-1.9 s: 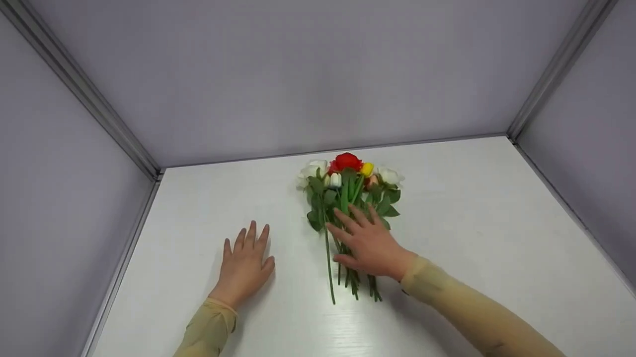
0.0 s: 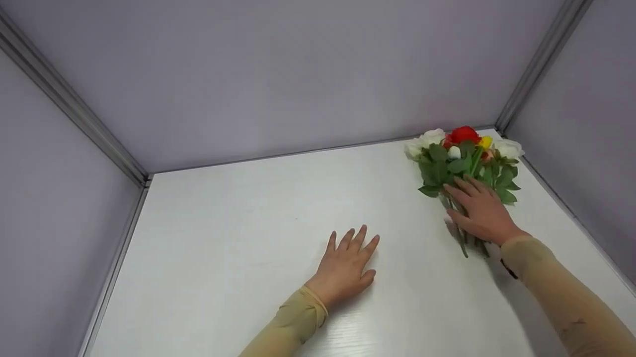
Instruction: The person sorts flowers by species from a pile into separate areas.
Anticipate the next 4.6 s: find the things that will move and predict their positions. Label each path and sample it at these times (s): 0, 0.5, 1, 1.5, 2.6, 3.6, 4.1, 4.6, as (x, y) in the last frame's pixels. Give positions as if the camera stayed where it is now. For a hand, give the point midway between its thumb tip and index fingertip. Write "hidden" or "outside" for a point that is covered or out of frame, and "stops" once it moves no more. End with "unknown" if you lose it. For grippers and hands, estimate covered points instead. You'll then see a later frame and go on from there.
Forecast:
white rose: (442, 186) (444, 189) (426, 179) (337, 194) (321, 192) (180, 222) (183, 224) (185, 221)
right hand: (446, 200) (454, 229) (425, 223) (352, 245) (334, 261) (281, 254) (290, 253) (326, 233)

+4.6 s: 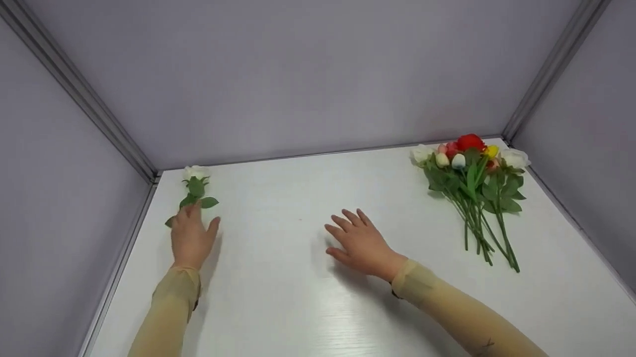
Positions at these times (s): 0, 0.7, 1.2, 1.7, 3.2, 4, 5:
white rose: (499, 202) (499, 202) (499, 202) (499, 205) (351, 188) (330, 189) (302, 193)
left hand: (212, 208) (357, 250) (406, 277) unknown
right hand: (328, 235) (441, 205) (504, 227) (500, 235) (357, 228) (343, 254) (328, 255)

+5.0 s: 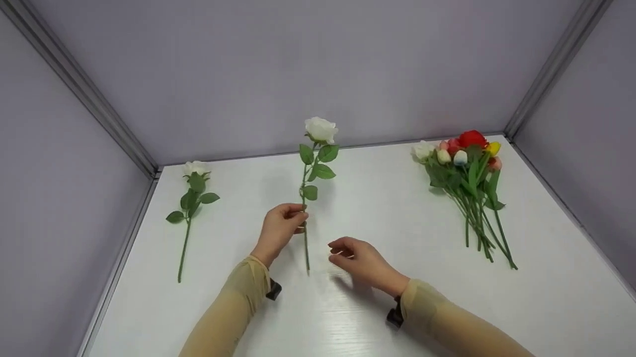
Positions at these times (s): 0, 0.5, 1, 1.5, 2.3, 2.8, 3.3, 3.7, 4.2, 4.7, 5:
white rose: (304, 188) (203, 203) (194, 212) (203, 208) stops
white rose: (450, 192) (450, 192) (450, 192) (450, 192) (450, 192) (451, 192) (438, 187) (378, 181) (342, 185) stops
left hand: (306, 210) (205, 218) (194, 227) (247, 209) (400, 265) (403, 267) (386, 244) (364, 206) (351, 202) stops
right hand: (329, 250) (306, 236) (304, 238) (373, 213) (475, 222) (474, 230) (445, 226) (387, 233) (353, 242) (348, 252) (347, 253)

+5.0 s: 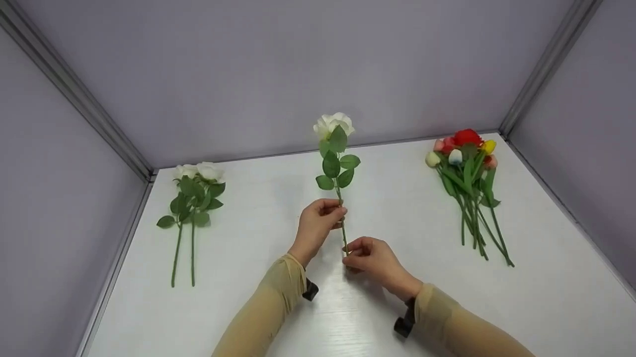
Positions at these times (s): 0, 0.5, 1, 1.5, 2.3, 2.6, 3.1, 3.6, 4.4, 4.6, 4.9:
white rose: (338, 186) (319, 186) (216, 200) (192, 211) stops
left hand: (345, 204) (323, 205) (223, 216) (194, 227) (227, 207) (292, 223) (382, 253) unknown
right hand: (344, 254) (333, 248) (299, 241) (279, 246) (309, 238) (356, 218) (457, 205) (489, 226) (492, 237) (488, 235) (482, 234)

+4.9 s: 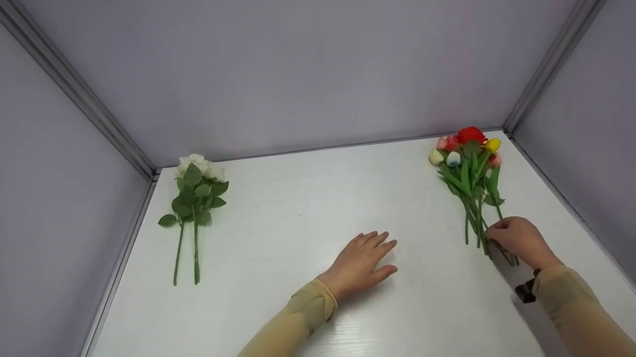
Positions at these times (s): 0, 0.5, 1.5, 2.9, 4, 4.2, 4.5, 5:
white and blue tulip: (471, 195) (390, 188) (324, 192) (262, 207) stops
left hand: (395, 251) (365, 209) (331, 199) (264, 211) (358, 227) (386, 251) unknown
right hand: (486, 233) (402, 228) (337, 255) (321, 233) (441, 199) (465, 198) stops

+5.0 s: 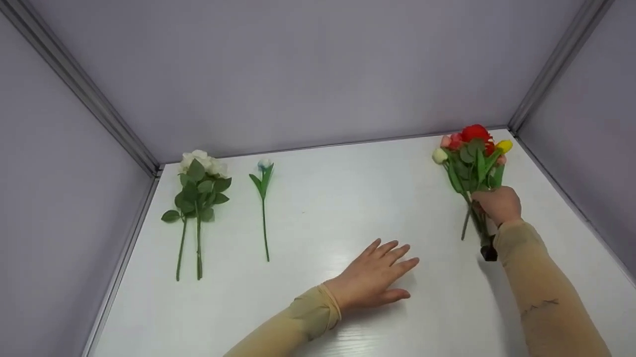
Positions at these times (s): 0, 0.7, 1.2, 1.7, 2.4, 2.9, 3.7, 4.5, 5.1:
yellow tulip: (480, 182) (432, 165) (371, 168) (369, 176) (363, 183) (330, 194) (278, 203) stops
left hand: (413, 274) (380, 236) (368, 231) (367, 244) (359, 236) (321, 236) (271, 231) (324, 226) (412, 268)
right hand: (473, 198) (424, 181) (369, 191) (366, 188) (359, 193) (344, 201) (323, 222) (388, 198) (493, 199)

